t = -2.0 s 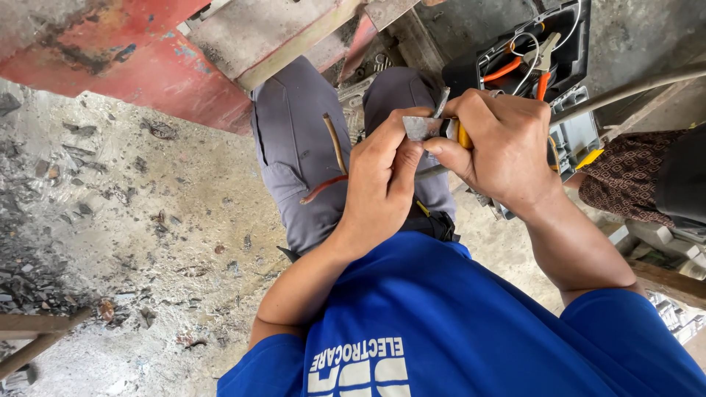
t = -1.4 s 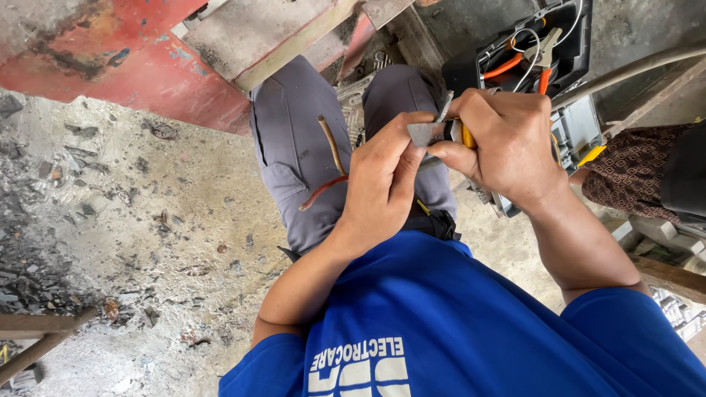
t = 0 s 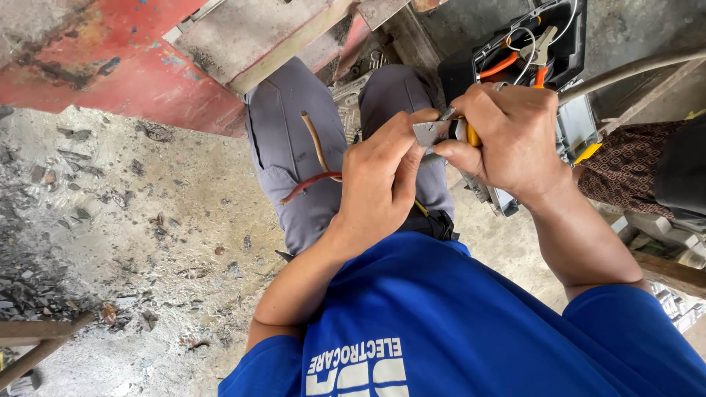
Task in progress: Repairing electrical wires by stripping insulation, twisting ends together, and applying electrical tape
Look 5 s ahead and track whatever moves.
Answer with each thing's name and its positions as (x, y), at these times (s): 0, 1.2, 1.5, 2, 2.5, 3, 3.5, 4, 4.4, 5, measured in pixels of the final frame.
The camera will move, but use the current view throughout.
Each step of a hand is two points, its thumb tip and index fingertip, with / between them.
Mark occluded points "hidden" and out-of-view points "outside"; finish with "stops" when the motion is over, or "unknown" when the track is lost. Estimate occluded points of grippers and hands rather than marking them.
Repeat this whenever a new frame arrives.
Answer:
yellow utility knife: (461, 130) (433, 128) (427, 121) (438, 120) (440, 116) (443, 112) (458, 122) (461, 125) (483, 103) (490, 122)
grey three-wire cable: (430, 158) (407, 176) (404, 177) (412, 165) (400, 148) (391, 169) (417, 185) (407, 172) (437, 202) (425, 150)
left hand: (419, 139)/(435, 130) (382, 155)/(397, 155) (375, 155)/(386, 146) (396, 136)/(403, 133) (325, 162)/(335, 154) (375, 129)/(373, 119) (397, 128)/(388, 112) (382, 115)/(375, 100) (424, 132)/(417, 118) (420, 135)/(416, 116)
right hand: (437, 153)/(459, 108) (407, 150)/(428, 112) (401, 147)/(423, 108) (412, 137)/(426, 114) (507, 17)/(512, 37) (399, 124)/(395, 99) (407, 115)/(404, 119) (414, 120)/(407, 109) (449, 100)/(443, 110) (436, 121)/(441, 127)

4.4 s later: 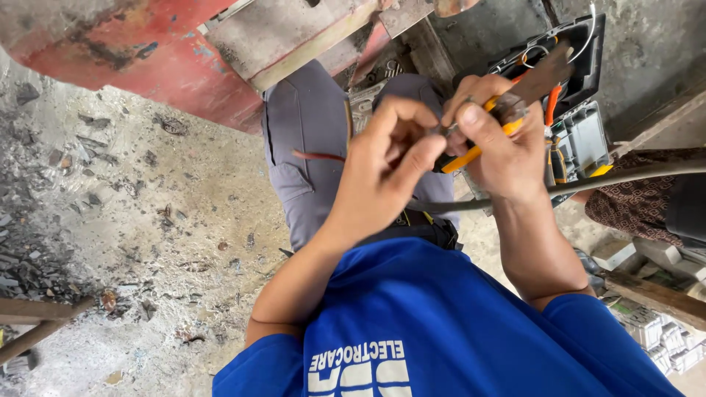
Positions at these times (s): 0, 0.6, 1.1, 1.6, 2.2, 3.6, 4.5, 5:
yellow utility knife: (499, 114) (504, 131) (504, 136) (497, 133) (493, 102) (501, 163) (486, 200) (504, 207)
grey three-wire cable: (447, 206) (439, 155) (446, 188) (445, 178) (452, 198) (449, 187) (442, 209) (437, 195)
left hand: (439, 137)/(433, 123) (435, 140)/(432, 122) (439, 140)/(441, 127) (439, 136)/(443, 125) (441, 128)/(450, 152) (458, 165)/(452, 177) (443, 214)/(442, 226) (393, 225)/(384, 235)
right hand: (465, 108)/(459, 118) (452, 127)/(456, 134) (456, 121)/(457, 130) (453, 115)/(466, 127) (461, 88)/(461, 89) (455, 158)/(448, 149) (443, 218)/(451, 220) (491, 216)/(507, 229)

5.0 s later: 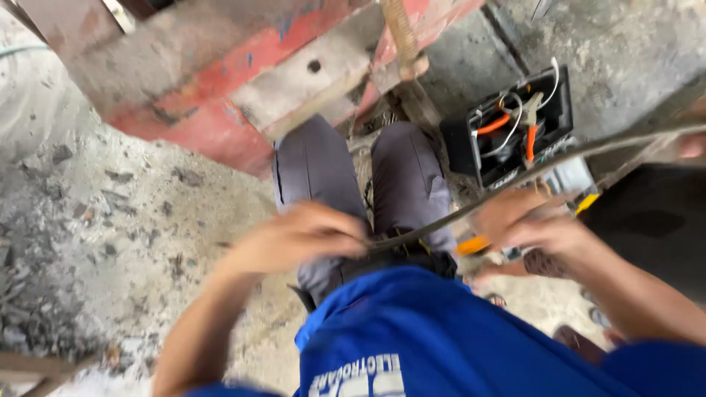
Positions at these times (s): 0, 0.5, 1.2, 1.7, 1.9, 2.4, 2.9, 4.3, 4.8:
yellow utility knife: (485, 239) (492, 133) (438, 169) (454, 166) (472, 167) (494, 140) (482, 145) (457, 165) (460, 163)
grey three-wire cable: (425, 230) (421, 211) (411, 221) (415, 208) (539, 175) (430, 222) (428, 208) (431, 227) (436, 246)
left hand: (388, 259)/(381, 268) (385, 162)/(395, 173) (401, 173)/(393, 160) (417, 171)/(414, 168) (424, 171)/(430, 163) (411, 173)/(428, 164) (403, 161)/(409, 155) (369, 157)/(370, 143) (398, 164)/(403, 156)
right hand: (475, 248)/(492, 260) (471, 111)/(481, 108) (404, 161)/(412, 167) (423, 159)/(427, 162) (444, 152)/(444, 160) (507, 99)/(493, 103) (457, 128)/(451, 129) (442, 139)/(432, 130) (438, 147)/(438, 146)

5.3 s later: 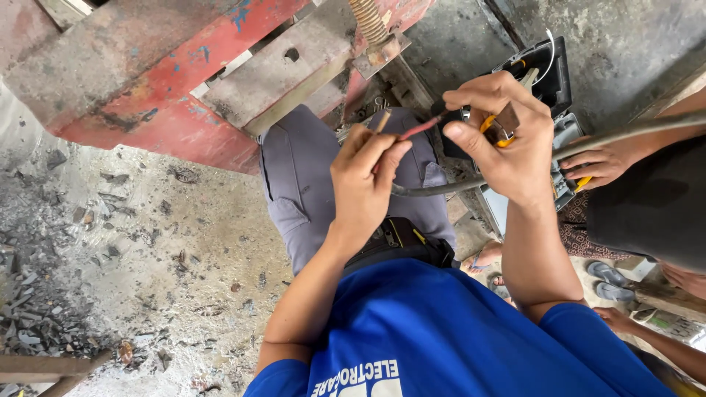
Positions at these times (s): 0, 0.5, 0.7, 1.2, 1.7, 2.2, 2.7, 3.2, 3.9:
yellow utility knife: (499, 127) (485, 134) (479, 141) (498, 199) (472, 193) (475, 137) (493, 101) (430, 182) (467, 124)
grey three-wire cable: (439, 190) (431, 181) (431, 181) (422, 156) (483, 143) (432, 180) (443, 190) (477, 193) (443, 184)
left hand: (403, 144)/(399, 145) (407, 158)/(400, 155) (407, 159)/(401, 159) (406, 189)/(410, 188) (402, 165)/(404, 164) (368, 144)/(374, 128) (399, 130)/(405, 125) (337, 114)/(357, 111) (409, 137)/(416, 130)
right hand: (448, 125)/(445, 100) (434, 140)/(440, 133) (428, 135)/(438, 124) (462, 238)/(458, 208) (416, 219)/(429, 193) (434, 123)/(438, 119) (444, 101)/(448, 96) (395, 182)/(401, 176) (416, 134)/(419, 117)

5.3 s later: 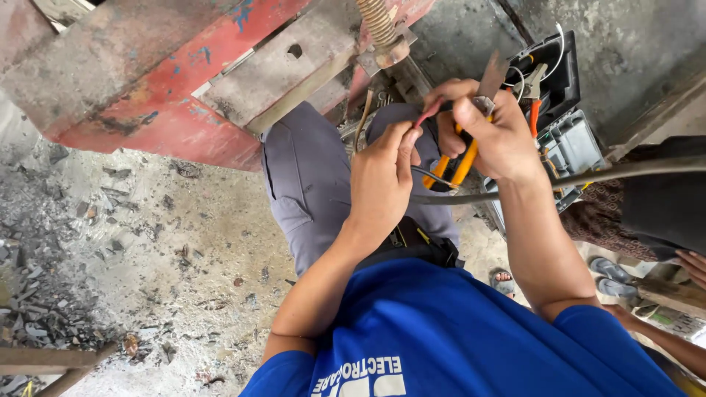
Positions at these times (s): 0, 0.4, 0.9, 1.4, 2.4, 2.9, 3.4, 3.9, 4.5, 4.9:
yellow utility knife: (472, 127) (475, 114) (495, 126) (451, 146) (451, 144) (453, 141) (448, 129) (441, 144) (451, 135) (451, 127)
grey three-wire cable: (450, 200) (455, 194) (451, 187) (449, 198) (444, 192) (453, 197) (444, 202) (436, 190) (447, 189) (447, 204)
left hand: (413, 138)/(418, 132) (418, 146)/(428, 133) (406, 133)/(418, 120) (420, 152)/(433, 131) (420, 156)/(432, 135) (416, 158)/(433, 140) (414, 147)/(425, 140) (408, 143)/(424, 138) (416, 153)/(433, 139) (420, 146)/(425, 143)
right hand: (458, 105)/(436, 106) (464, 74)/(440, 92) (512, 94)/(470, 109) (434, 163)/(441, 125) (436, 165)/(445, 126) (439, 163)/(455, 122) (440, 143)/(442, 124) (429, 161)/(433, 128) (437, 160)/(455, 123) (444, 140)/(442, 127)

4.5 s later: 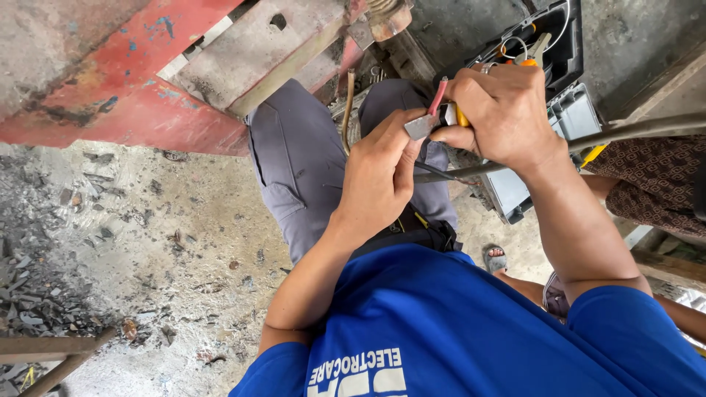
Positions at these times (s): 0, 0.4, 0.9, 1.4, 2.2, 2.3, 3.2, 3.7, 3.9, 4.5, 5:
yellow utility knife: (451, 115) (451, 105) (441, 123) (464, 112) (463, 122) (455, 129) (463, 106) (517, 46) (446, 122) (447, 123) (463, 106)
grey three-wire cable: (447, 174) (448, 191) (441, 182) (454, 177) (443, 180) (442, 181) (451, 175) (435, 180) (426, 184) (443, 179) (447, 181)
left hand: (413, 135)/(432, 119) (418, 129)/(424, 125) (406, 134)/(420, 121) (427, 145)/(441, 128) (409, 137)/(424, 123) (412, 139)/(428, 117) (425, 134)/(443, 117) (385, 134)/(401, 123) (397, 133)/(413, 117) (419, 141)/(432, 121) (424, 133)/(437, 125)
right hand: (437, 142)/(455, 100) (444, 121)/(440, 105) (424, 145)/(434, 104) (452, 144)/(466, 89) (456, 144)/(463, 101) (439, 156)/(451, 102) (453, 135)/(463, 81) (516, 64)/(501, 60) (435, 141)/(442, 99) (433, 156)/(444, 99) (450, 119)/(454, 89)

